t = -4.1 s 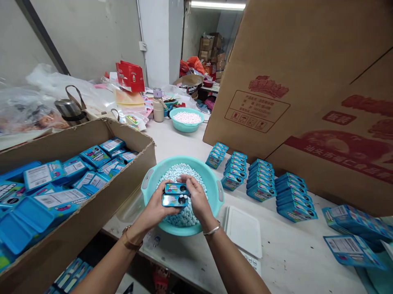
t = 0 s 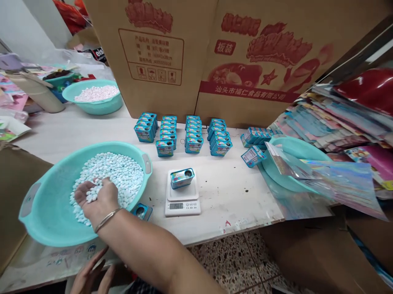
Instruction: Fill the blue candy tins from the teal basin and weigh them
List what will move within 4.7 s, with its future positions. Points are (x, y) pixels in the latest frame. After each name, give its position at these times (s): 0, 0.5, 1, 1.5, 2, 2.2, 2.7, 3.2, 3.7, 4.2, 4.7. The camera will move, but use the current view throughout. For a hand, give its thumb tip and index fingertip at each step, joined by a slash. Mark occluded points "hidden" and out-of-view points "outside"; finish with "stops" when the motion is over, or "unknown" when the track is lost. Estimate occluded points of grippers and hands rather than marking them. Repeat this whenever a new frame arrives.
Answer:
blue candy tin: (182, 178) (182, 178) (182, 178) (184, 177) (191, 174) (188, 174) (189, 173) (186, 175) (185, 178) stops

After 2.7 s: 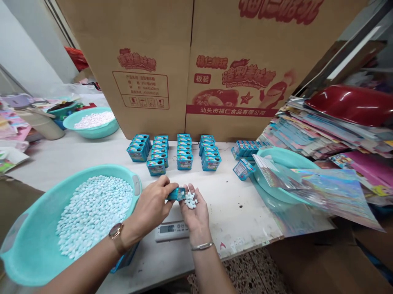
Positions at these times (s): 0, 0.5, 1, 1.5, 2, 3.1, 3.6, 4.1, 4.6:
blue candy tin: (177, 194) (175, 195) (174, 199) (174, 199) (174, 199) (179, 197) (133, 159) stops
blue candy tin: (126, 258) (126, 258) (126, 258) (126, 258) (126, 258) (126, 258) (126, 258) (126, 258) (132, 248)
left hand: (171, 199)/(178, 192) (173, 199)/(172, 190) (115, 214)/(108, 195) (82, 259)/(80, 249) (77, 276)/(78, 262) (170, 203)/(174, 191) (126, 158)/(126, 155) (127, 182)/(124, 164) (116, 266)/(129, 237)
right hand: (194, 190)/(192, 186) (207, 191)/(204, 187) (216, 203)/(218, 197) (197, 190)/(198, 187) (173, 186)/(172, 185) (213, 199)/(211, 197) unknown

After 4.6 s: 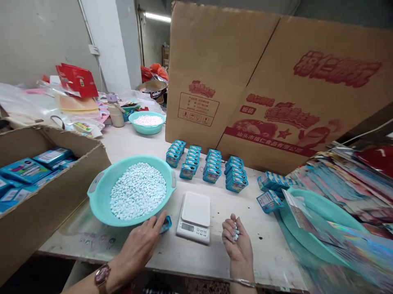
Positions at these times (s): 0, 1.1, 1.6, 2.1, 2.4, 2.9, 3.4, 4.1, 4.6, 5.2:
blue candy tin: (164, 225) (202, 200) (202, 200) (203, 201) (207, 202) (206, 202) (208, 204) (201, 198) stops
right hand: (236, 219)/(234, 217) (243, 217)/(242, 216) (235, 185)/(233, 188) (235, 184)/(232, 186) (224, 202)/(223, 202) (217, 199)/(216, 198) (217, 200)/(217, 198) (240, 209)/(239, 207) (238, 215)/(238, 215) (211, 187)/(208, 188)

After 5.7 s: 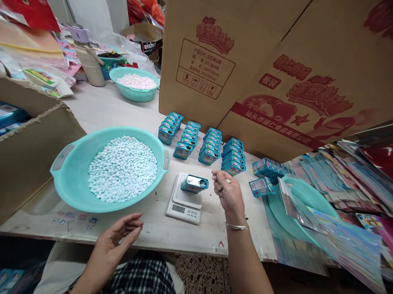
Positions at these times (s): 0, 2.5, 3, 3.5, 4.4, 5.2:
blue candy tin: (195, 184) (157, 139) (161, 138) (151, 141) hidden hidden
left hand: (139, 227)/(140, 216) (152, 131)/(152, 125) (163, 140)/(162, 135) (127, 103)/(125, 90) outside outside

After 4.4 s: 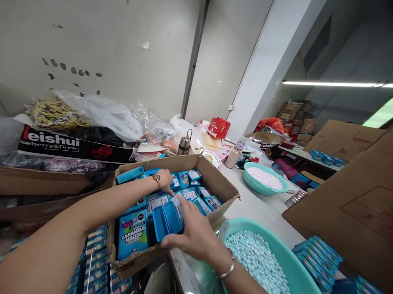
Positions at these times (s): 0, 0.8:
bunch of blue candy tins: (169, 219) (300, 289)
left hand: (173, 196)/(171, 181) (173, 191)/(179, 176)
right hand: (164, 240)/(177, 194) (299, 282)/(262, 250)

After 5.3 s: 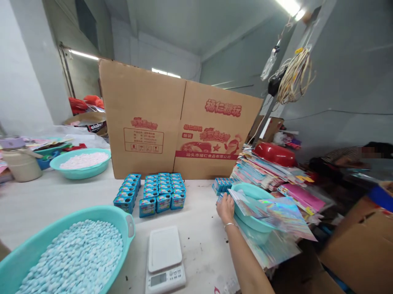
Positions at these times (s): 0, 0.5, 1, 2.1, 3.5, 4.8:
bunch of blue candy tins: hidden hidden outside (14, 275) (58, 265) (58, 261)
blue candy tin with white label: (222, 203) (227, 226) (237, 240) stops
right hand: (220, 202)/(226, 193) (230, 222)/(228, 214) (196, 223)/(198, 214) (74, 277)/(63, 275) (71, 229)/(70, 235) (64, 236)/(58, 242)

